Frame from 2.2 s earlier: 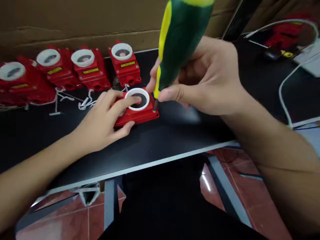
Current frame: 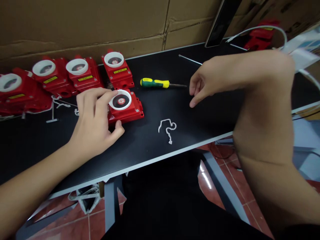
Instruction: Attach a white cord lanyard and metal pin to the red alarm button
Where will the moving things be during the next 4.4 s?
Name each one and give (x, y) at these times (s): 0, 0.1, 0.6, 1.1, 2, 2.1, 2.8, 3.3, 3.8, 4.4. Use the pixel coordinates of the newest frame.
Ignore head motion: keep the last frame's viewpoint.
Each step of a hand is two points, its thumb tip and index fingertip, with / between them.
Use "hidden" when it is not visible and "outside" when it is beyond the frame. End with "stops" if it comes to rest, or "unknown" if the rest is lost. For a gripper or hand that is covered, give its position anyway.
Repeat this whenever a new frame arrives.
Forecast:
white cord lanyard: (168, 129) (168, 129) (169, 123) (150, 126) (142, 130) (142, 130) (142, 131) stops
small silver screw: (193, 102) (193, 102) (193, 108) (182, 111) (138, 125) (139, 127) (137, 125) (137, 124) (137, 125) (136, 128)
left hand: (118, 121)/(117, 89) (122, 129)/(130, 104) (164, 141)/(174, 140) (151, 117)/(146, 118) (138, 122)/(139, 123) (138, 125)/(140, 125) (143, 128)/(141, 128) (145, 130)/(144, 126) (150, 136)/(138, 134) (146, 135)/(141, 132)
right hand: (193, 104)/(195, 97) (192, 108)/(193, 100) (192, 111)/(194, 111) (154, 89)/(164, 83) (149, 136)/(147, 132) (138, 143)/(135, 130) (141, 135)/(143, 131) (139, 135)/(146, 131) (119, 159)/(115, 129) (135, 145)/(135, 133)

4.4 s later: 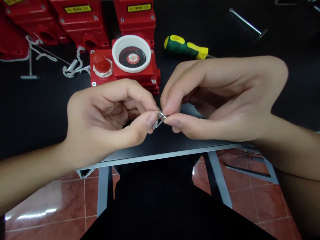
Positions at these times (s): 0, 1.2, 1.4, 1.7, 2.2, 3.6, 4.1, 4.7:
white cord lanyard: (158, 121) (160, 124) (159, 127) (160, 128) (159, 127) (157, 122) stops
small silver screw: (162, 116) (167, 123) (166, 125) (166, 120) (165, 119) (166, 118) hidden (165, 117)
left hand: (163, 126)/(160, 122) (171, 133)/(160, 126) (167, 126)/(157, 126) (161, 128)/(161, 126) (160, 128)/(155, 119) (155, 124)/(152, 125) (157, 116)/(154, 124) (163, 119)/(153, 127)

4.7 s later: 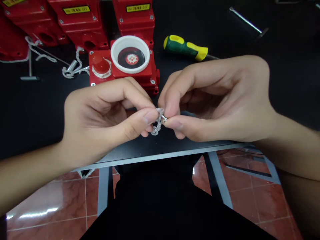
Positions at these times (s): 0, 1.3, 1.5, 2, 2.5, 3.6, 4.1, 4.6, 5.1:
small silver screw: (164, 118) (167, 116) (170, 115) (168, 114) (166, 115) (166, 112) (166, 113) (165, 116) (168, 114)
left hand: (162, 120)/(152, 128) (158, 115)/(155, 125) stops
right hand: (157, 130)/(181, 126) (149, 151)/(164, 127) unknown

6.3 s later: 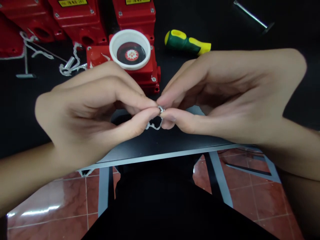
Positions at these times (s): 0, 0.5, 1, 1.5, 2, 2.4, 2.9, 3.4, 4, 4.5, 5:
green and yellow screwdriver: (195, 45) (195, 45) (195, 45) (195, 45) (195, 45) (195, 45) (200, 43) outside (293, 43) (274, 20) (243, 4)
white cord lanyard: (157, 121) (164, 119) (161, 131) (160, 132) (160, 131) (156, 128) (157, 124) (148, 117) (149, 118) (142, 114) (135, 99)
small silver screw: (162, 109) (166, 121) (170, 128) (163, 123) (161, 118) (159, 114) (153, 106) (149, 95) (151, 97) (139, 80) (126, 57)
left hand: (157, 120)/(159, 118) (166, 126)/(161, 125) (170, 134)/(165, 130) (164, 133)/(159, 124) (160, 125)/(161, 125) (159, 125)/(158, 122) (162, 128)/(150, 117) (160, 102)/(148, 109) (163, 100)/(151, 109) unknown
right hand: (154, 127)/(168, 121) (158, 136)/(183, 138) (161, 148)/(182, 143) (158, 159)/(174, 123) (159, 158)/(168, 118) (147, 132)/(158, 108) (166, 62)/(180, 51) (138, 36)/outside unknown

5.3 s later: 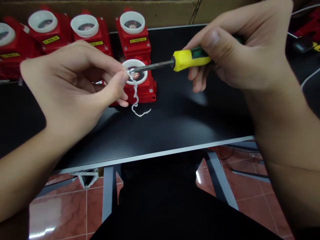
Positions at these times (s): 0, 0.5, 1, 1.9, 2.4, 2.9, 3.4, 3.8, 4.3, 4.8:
green and yellow screwdriver: (190, 58) (183, 63) (193, 66) (193, 77) (193, 79) (192, 80) (192, 80) (192, 81) (196, 71) (194, 77)
white cord lanyard: (136, 100) (136, 101) (150, 100) (154, 106) stops
small silver screw: (129, 72) (130, 75) (156, 80) (157, 90) (157, 92) (158, 92) (158, 92) (157, 92) (158, 87) (157, 87)
left hand: (141, 71)/(128, 76) (134, 81)/(126, 78) (136, 101)/(130, 62) (135, 106)/(122, 60) (132, 101)/(127, 63) (131, 105)/(125, 65) (132, 108)/(125, 64) (131, 106)/(123, 66) (132, 96)/(121, 65) (133, 97)/(121, 65)
right hand: (194, 42)/(184, 50) (172, 86)/(181, 60) (185, 83)/(184, 66) (190, 81)/(185, 82) (195, 81)/(186, 83) (193, 83)/(186, 84) (194, 82)/(186, 85) (192, 85)/(184, 84) (190, 82)/(188, 75) (186, 83)/(186, 83)

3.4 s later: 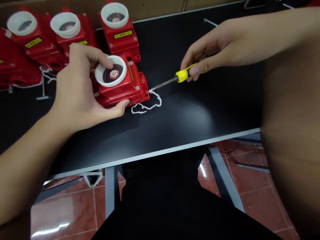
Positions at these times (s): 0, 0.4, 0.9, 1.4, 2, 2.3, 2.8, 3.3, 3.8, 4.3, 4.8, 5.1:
green and yellow screwdriver: (186, 74) (186, 75) (187, 65) (186, 72) (184, 71) (186, 77) (184, 77) (185, 76) (183, 77) (183, 74) (184, 77) (183, 76)
left hand: (125, 109)/(111, 64) (123, 106)/(110, 66) (123, 96)/(107, 65) (124, 97)/(107, 65) (122, 97)/(109, 66) (124, 102)/(111, 63) (124, 100)/(112, 64) (123, 99)/(113, 64) (122, 98)/(112, 66) (123, 98)/(112, 67) (125, 103)/(113, 64) (122, 99)/(113, 66)
right hand: (186, 76)/(180, 80) (185, 80)/(178, 79) (182, 77)/(181, 69) (177, 79)/(179, 78) (173, 79)/(174, 72) (174, 90)/(174, 84) (175, 84)/(176, 79) (173, 93)/(182, 78) (172, 88)/(171, 83) (177, 86)/(182, 72) (174, 94)/(176, 79) (175, 87)/(178, 75)

